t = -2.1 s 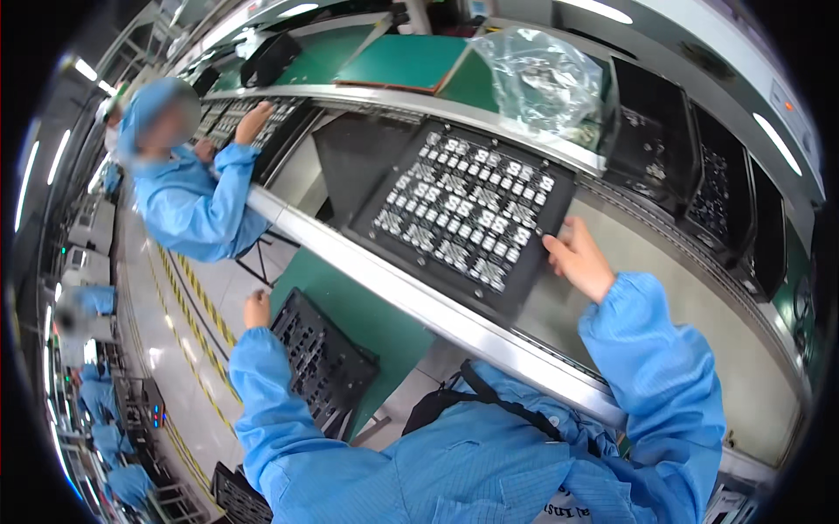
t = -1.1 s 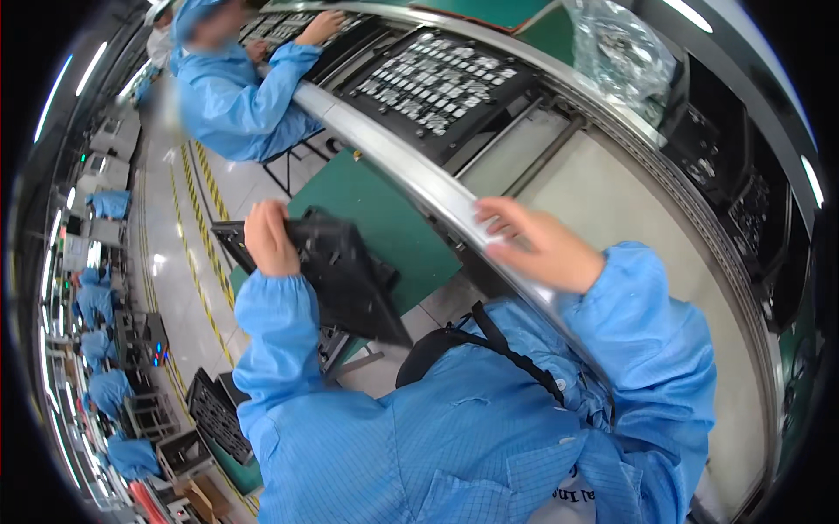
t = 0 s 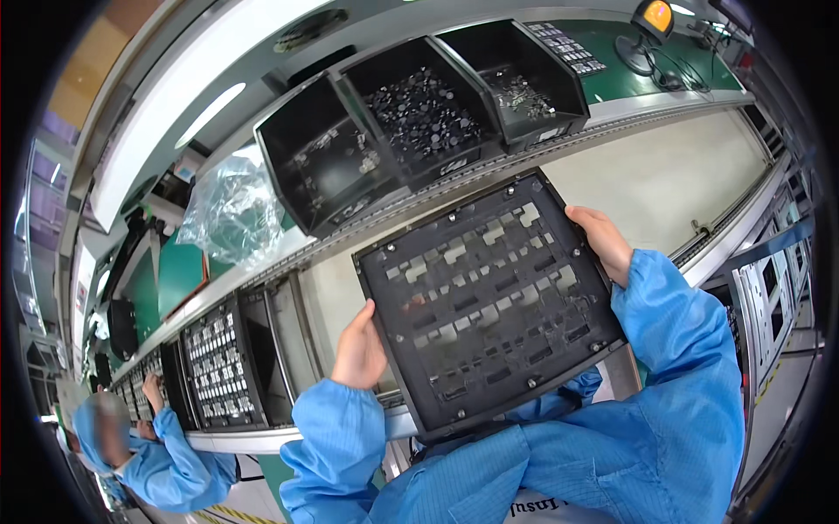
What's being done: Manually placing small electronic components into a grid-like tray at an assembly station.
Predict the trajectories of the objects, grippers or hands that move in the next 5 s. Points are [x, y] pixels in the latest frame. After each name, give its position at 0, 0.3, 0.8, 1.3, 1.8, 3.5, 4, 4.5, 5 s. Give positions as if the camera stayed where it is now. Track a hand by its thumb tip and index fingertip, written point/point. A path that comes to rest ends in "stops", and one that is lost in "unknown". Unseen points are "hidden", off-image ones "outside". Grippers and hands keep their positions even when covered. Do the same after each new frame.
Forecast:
black slotted carrier tray: [485, 301] [478, 278] [524, 232] [493, 284] stops
black and white circuit board panel: hidden hidden [737, 281] [704, 337] [712, 342] [626, 87] [612, 81] [522, 196] [529, 319]
left hand: [370, 301]/[395, 294] [364, 271]/[390, 268] [411, 229]/[418, 224] [385, 450]/outside [421, 399]/[393, 424] unknown
right hand: [568, 209]/[554, 221] [555, 189]/[542, 201] [693, 219]/[694, 196] [718, 341]/[704, 339] [703, 356]/[696, 353] [652, 130]/[647, 123] [646, 140]/[637, 124] [628, 250]/[596, 217] [646, 252]/[633, 234]

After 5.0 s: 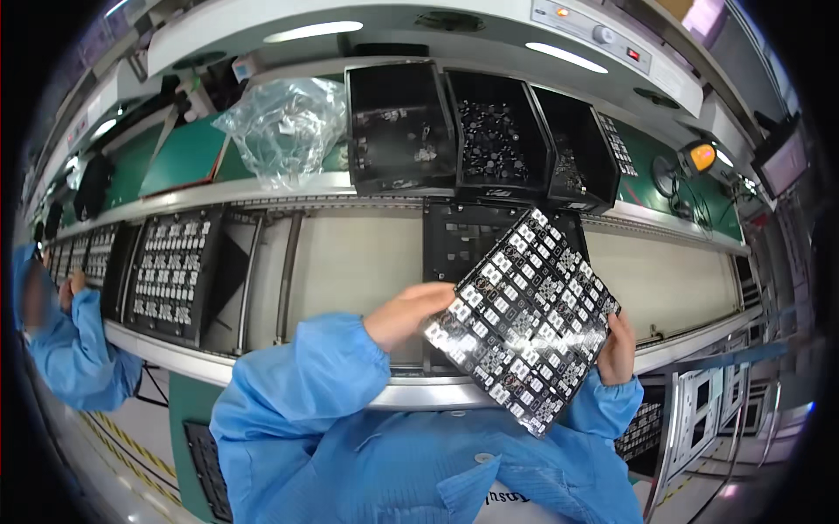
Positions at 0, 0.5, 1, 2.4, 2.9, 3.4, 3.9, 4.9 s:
black and white circuit board panel: [524, 318] [547, 284] [525, 287] [507, 262] stops
left hand: [450, 291]/[465, 288] [452, 305]/[444, 264] [470, 344]/[488, 306] [449, 224]/[449, 217] [444, 227]/[443, 194] [442, 232]/[441, 211] [432, 224]/[433, 207] [397, 254]/[391, 217]
right hand: [614, 315]/[607, 298] [613, 330]/[622, 304] [586, 347]/[604, 316] [571, 355]/[571, 322] [578, 330]/[583, 316] [515, 215]/[516, 205] [500, 211]/[503, 211] [543, 210]/[547, 207]

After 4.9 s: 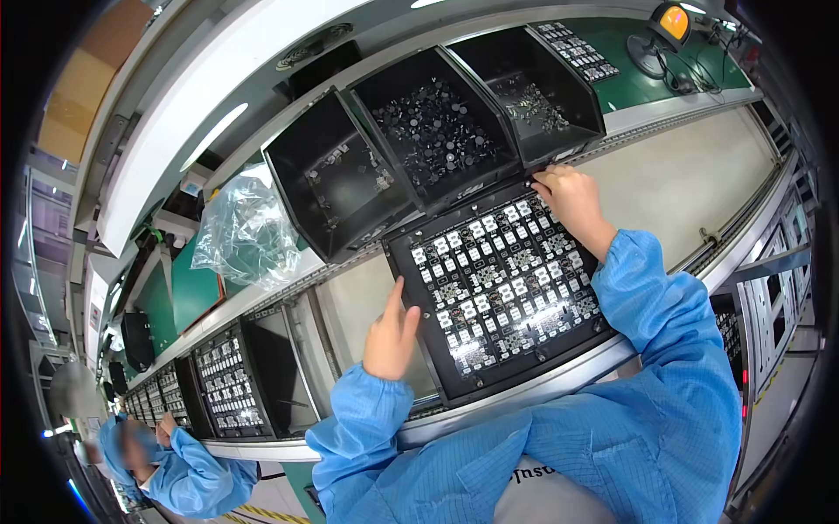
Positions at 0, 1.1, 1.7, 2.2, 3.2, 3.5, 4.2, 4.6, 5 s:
black slotted carrier tray: [501, 283] [501, 283] [513, 280] [527, 267] stops
black and white circuit board panel: [502, 280] [502, 280] [514, 277] [529, 265] stops
left hand: [413, 309]/[392, 277] [421, 309]/[386, 277] [436, 321]/[404, 276] [465, 201]/[470, 181] [462, 207]/[465, 197] [442, 246]/[444, 234] [436, 243]/[441, 224] [443, 231]/[451, 214] [442, 236]/[454, 223]
right hand: [537, 184]/[540, 177] [519, 199]/[523, 198] [544, 125]/[542, 126] [503, 130]/[500, 124] [473, 227]/[468, 220] [473, 233]/[468, 229] [474, 214]/[472, 203] [470, 204]/[467, 196] [476, 195]/[470, 186]

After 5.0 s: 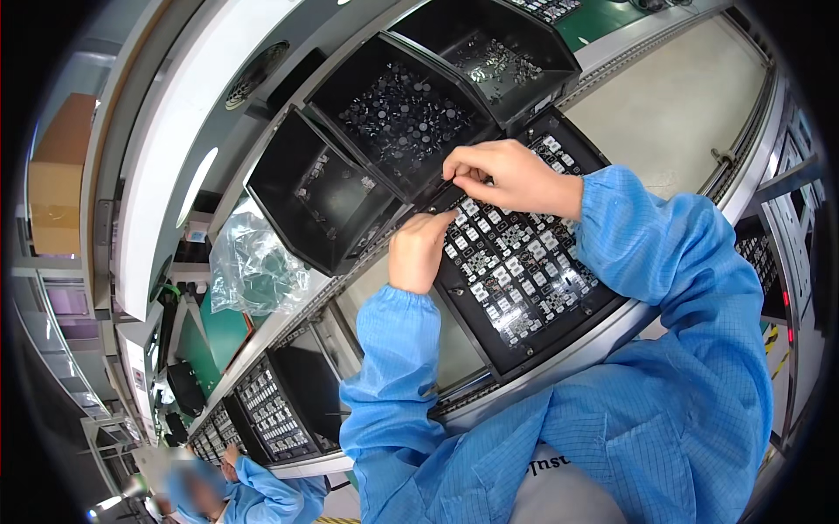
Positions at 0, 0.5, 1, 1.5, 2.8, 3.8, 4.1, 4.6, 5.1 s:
left hand: [443, 228]/[452, 213] [439, 234]/[445, 222] [425, 257]/[434, 232] [428, 242]/[424, 234] [475, 206]/[474, 196] [459, 225]/[471, 192] [460, 213]/[474, 185] [433, 151]/[432, 153] [437, 143]/[433, 136]
right hand: [463, 182]/[455, 174] [484, 75]/[475, 64] [485, 97]/[479, 93] [502, 83]/[497, 81] [568, 138]/[561, 132] [574, 136]/[567, 129] [567, 148]/[560, 144] [535, 277]/[525, 272] [520, 284]/[506, 278]

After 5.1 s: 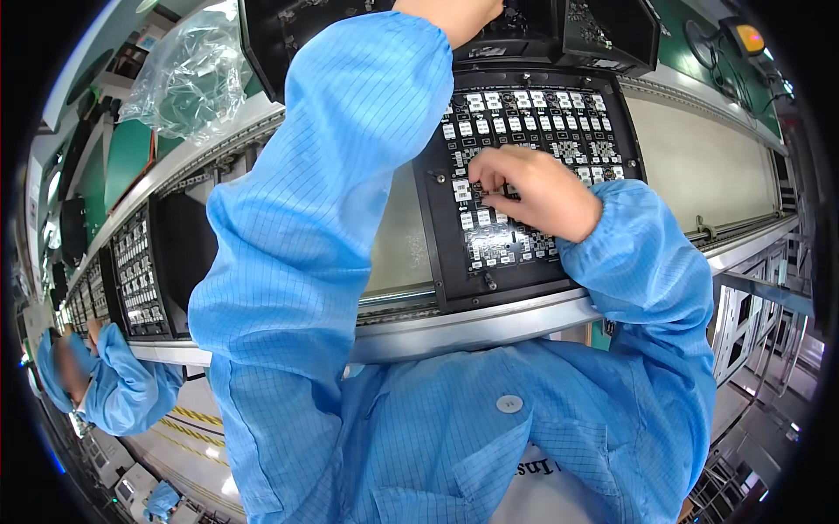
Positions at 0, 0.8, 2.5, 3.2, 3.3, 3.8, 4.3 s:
left hand: outside [459, 185]/[480, 169] [431, 191]/[407, 126] [458, 25]/[463, 24] [461, 20]/[464, 20] [462, 25]/[467, 25] [468, 20]/[471, 13]
right hand: [492, 190]/[484, 174] [566, 19]/[562, 14] [612, 7]/outside [532, 92]/[525, 87] [531, 90]/[523, 85] [527, 101]/[518, 95] [558, 58]/[548, 33]

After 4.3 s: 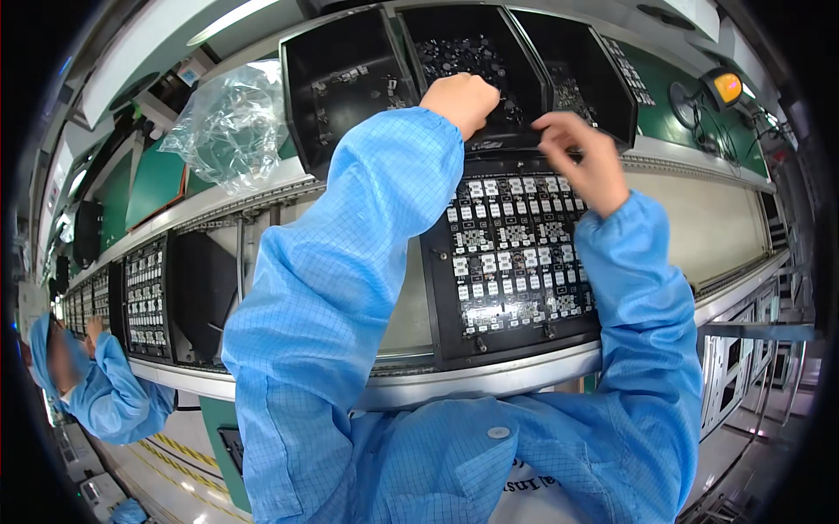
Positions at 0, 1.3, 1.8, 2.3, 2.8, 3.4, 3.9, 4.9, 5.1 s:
left hand: [473, 112]/[476, 104] [482, 175]/[490, 166] [479, 170]/[484, 164] [451, 175]/[475, 165] [463, 171]/[473, 164] [446, 171]/[468, 165] [460, 123]/[477, 114] [499, 108]/[484, 98] [518, 99]/[504, 94]
right hand: [546, 146]/[538, 124] [561, 100]/[560, 94] [555, 96]/[555, 93] [555, 96]/[554, 92] unknown

